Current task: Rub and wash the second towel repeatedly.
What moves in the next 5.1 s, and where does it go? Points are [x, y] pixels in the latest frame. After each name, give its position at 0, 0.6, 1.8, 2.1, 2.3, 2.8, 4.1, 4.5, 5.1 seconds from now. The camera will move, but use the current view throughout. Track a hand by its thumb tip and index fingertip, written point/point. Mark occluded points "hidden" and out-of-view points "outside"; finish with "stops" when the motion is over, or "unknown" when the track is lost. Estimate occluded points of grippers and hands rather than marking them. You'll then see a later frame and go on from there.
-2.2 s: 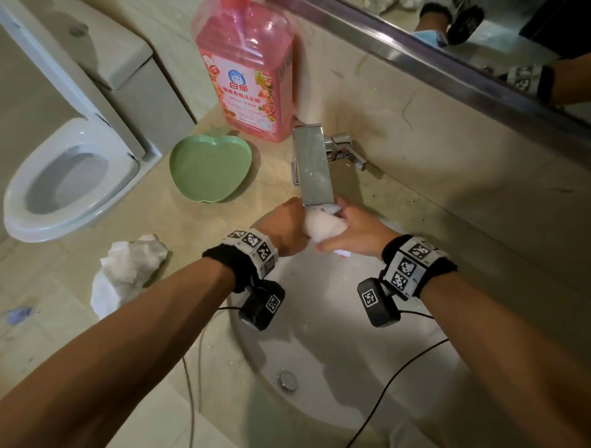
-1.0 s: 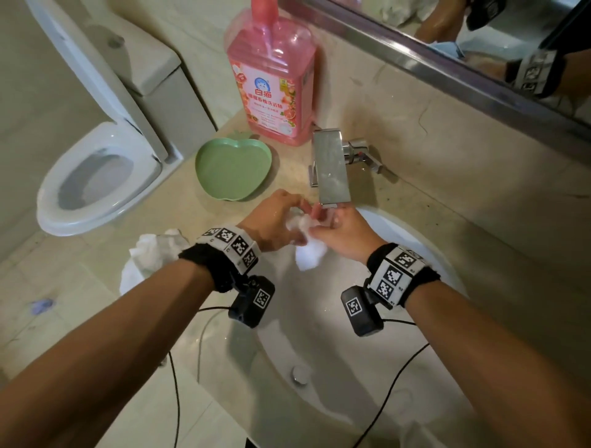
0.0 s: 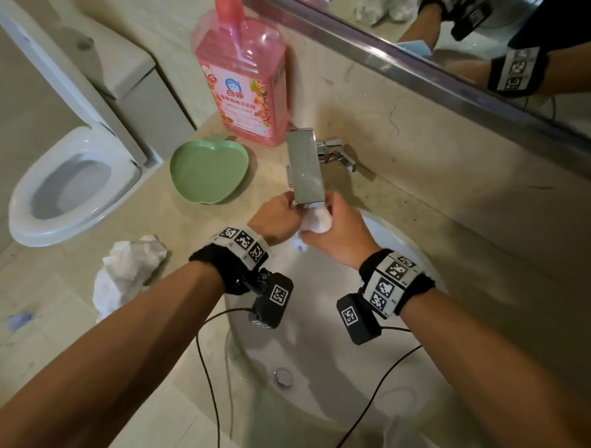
small white towel: [315, 222] [312, 224] [314, 220] [300, 226] [299, 227] [314, 221] [308, 231] [307, 226] [316, 222]
left hand: [308, 204]/[309, 200] [312, 251]/[310, 230] [310, 222]/[302, 215] [292, 241]/[282, 220] [294, 237]/[292, 223] [316, 229]/[315, 214] [279, 212]/[291, 222] [300, 240]/[289, 208] [311, 231]/[317, 194]
right hand: [299, 230]/[311, 201] [321, 223]/[314, 209] [312, 231]/[316, 214] [295, 238]/[291, 212] [301, 241]/[311, 197] [319, 230]/[320, 199] [342, 222]/[321, 220] [323, 219]/[320, 198] [324, 228]/[321, 193]

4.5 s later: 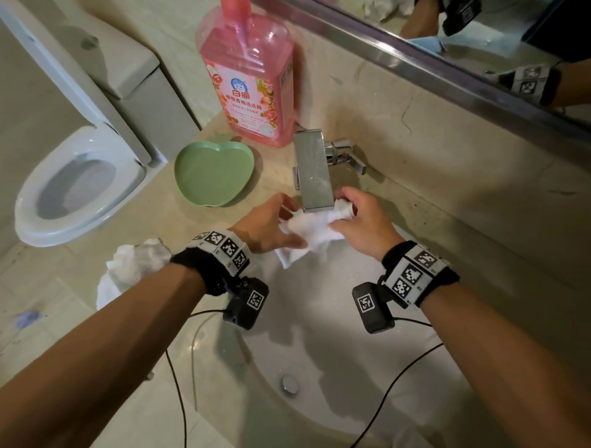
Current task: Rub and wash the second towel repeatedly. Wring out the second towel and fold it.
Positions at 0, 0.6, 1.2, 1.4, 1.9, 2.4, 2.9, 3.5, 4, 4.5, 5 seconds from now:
small white towel: [314, 230] [324, 226] [310, 231] [332, 223] [327, 228] [314, 230] [311, 226] [319, 228] [329, 293] [321, 285] [312, 280]
left hand: [307, 245]/[296, 212] [319, 236]/[325, 197] [307, 243]/[296, 224] [317, 227]/[304, 200] [330, 244]/[325, 215] [304, 244]/[296, 215] [310, 250]/[305, 225] [308, 264]/[302, 234] [312, 267]/[333, 247] [283, 283]/[292, 271] [299, 302]/[300, 287]
right hand: [331, 224]/[328, 202] [332, 233]/[329, 196] [326, 228]/[315, 201] [338, 234]/[337, 210] [342, 221]/[333, 210] [317, 239]/[313, 209] [331, 231]/[319, 209] [326, 233]/[343, 188] [307, 324]/[310, 297] [319, 305]/[332, 285] [322, 292]/[316, 261]

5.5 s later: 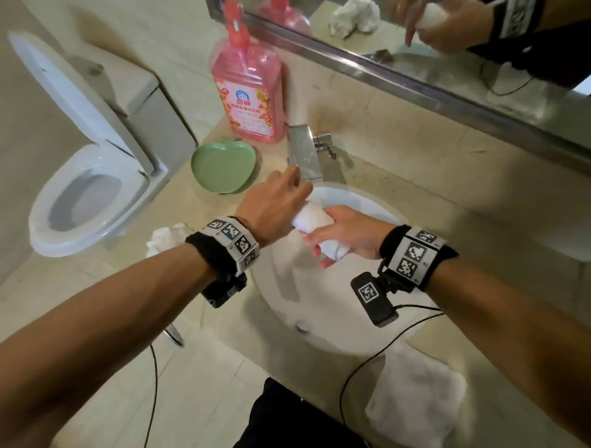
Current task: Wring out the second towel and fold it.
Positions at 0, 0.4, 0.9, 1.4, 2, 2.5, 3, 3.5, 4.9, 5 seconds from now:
small white towel: [318, 226] [313, 236] [315, 248] [316, 221] [319, 234] [317, 239] [315, 217] [287, 234] [372, 319] [388, 348]
left hand: [302, 210]/[300, 193] [289, 238]/[298, 227] [299, 264]/[299, 260] [298, 228]/[299, 201] [303, 246]/[311, 237] [309, 261]/[305, 259] [305, 220]/[305, 189] [279, 222]/[289, 203] [349, 317]/[354, 328] [367, 348]/[364, 354]
right hand: [303, 244]/[302, 234] [310, 259]/[320, 250] [323, 252]/[321, 233] [303, 242]/[307, 233] [318, 252]/[329, 245] [328, 241]/[328, 226] [308, 241]/[325, 234] [274, 243]/[288, 223] [408, 379]/[416, 340] [428, 410]/[435, 375]

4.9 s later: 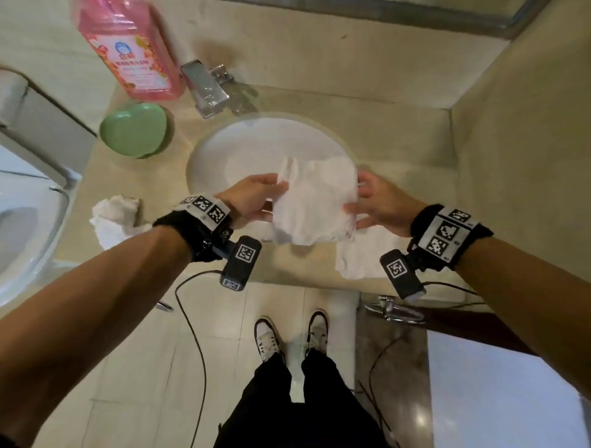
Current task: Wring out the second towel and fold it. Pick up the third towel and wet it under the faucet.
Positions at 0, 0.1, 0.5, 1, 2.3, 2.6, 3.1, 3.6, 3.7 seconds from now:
small white towel: [315, 200] [337, 219] [362, 247] [368, 244] stops
white towel with logo: [117, 221] [117, 221] [117, 221] [117, 221] [101, 126] [115, 128] [117, 137] [107, 97] [123, 92]
left hand: [288, 187]/[294, 192] [311, 206]/[309, 209] [347, 233]/[335, 230] [224, 199]/[225, 196] [127, 144]/[139, 158] [137, 147]/[145, 150] [135, 146]/[144, 157] [157, 132]/[155, 136] [170, 130]/[172, 142]
right hand: [345, 211]/[343, 186] [368, 229]/[367, 208] [390, 259]/[400, 247] [281, 195]/[284, 191] [125, 106]/[126, 98] [144, 118]/[132, 106] [148, 126]/[137, 124] [147, 106]/[143, 92] [156, 91]/[150, 85]

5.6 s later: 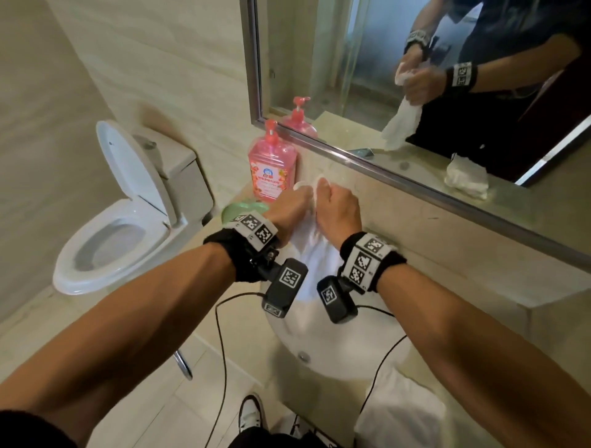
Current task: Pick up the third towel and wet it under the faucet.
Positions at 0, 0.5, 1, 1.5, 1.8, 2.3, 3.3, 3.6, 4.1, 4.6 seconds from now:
white towel with logo: [312, 242] [294, 248] [302, 243] [291, 256] [300, 239] [296, 252] [289, 242] [283, 251] [296, 231] [301, 242]
left hand: [314, 184]/[320, 195] [279, 237]/[272, 203] [309, 174]/[317, 185] [281, 247]/[281, 230] [283, 202]/[290, 209] [310, 205]/[315, 216] [298, 219]/[304, 220] [246, 247]/[251, 241] [296, 207]/[307, 219] [278, 269]/[272, 223]
right hand: [319, 176]/[311, 201] [305, 222]/[318, 220] [310, 179]/[306, 203] [296, 215]/[312, 220] [319, 211]/[325, 220] [309, 192]/[304, 207] [299, 199]/[300, 216] [315, 255]/[328, 252] [299, 201]/[298, 209] [290, 236]/[317, 218]

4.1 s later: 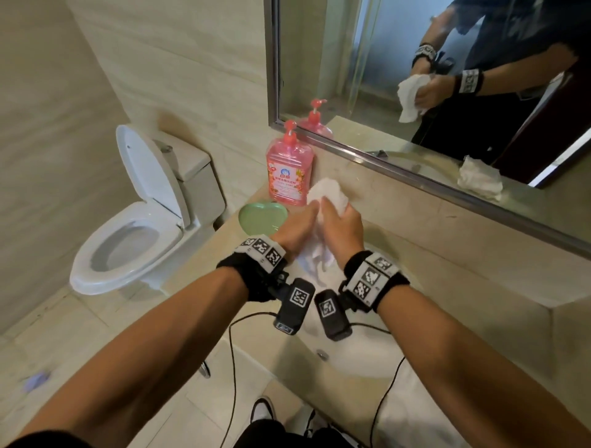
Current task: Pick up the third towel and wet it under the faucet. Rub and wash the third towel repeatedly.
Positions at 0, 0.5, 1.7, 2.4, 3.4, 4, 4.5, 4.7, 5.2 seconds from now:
white towel with logo: [320, 226] [325, 238] [321, 252] [320, 236] [318, 228] [314, 256] [323, 232] [335, 236] [339, 263]
left hand: [321, 202]/[331, 215] [303, 263]/[295, 220] [339, 222]/[338, 228] [324, 185]/[332, 202] [327, 193]/[331, 204] [276, 247]/[273, 241] [324, 214]/[326, 228] [340, 216]/[346, 229] [329, 251]/[317, 258]
right hand: [323, 197]/[323, 205] [316, 231]/[340, 214] [330, 190]/[332, 214] [325, 184]/[321, 199] [324, 192]/[318, 207] [326, 271]/[328, 254] [331, 223]/[333, 228] [344, 221]/[340, 232] [349, 246]/[347, 244]

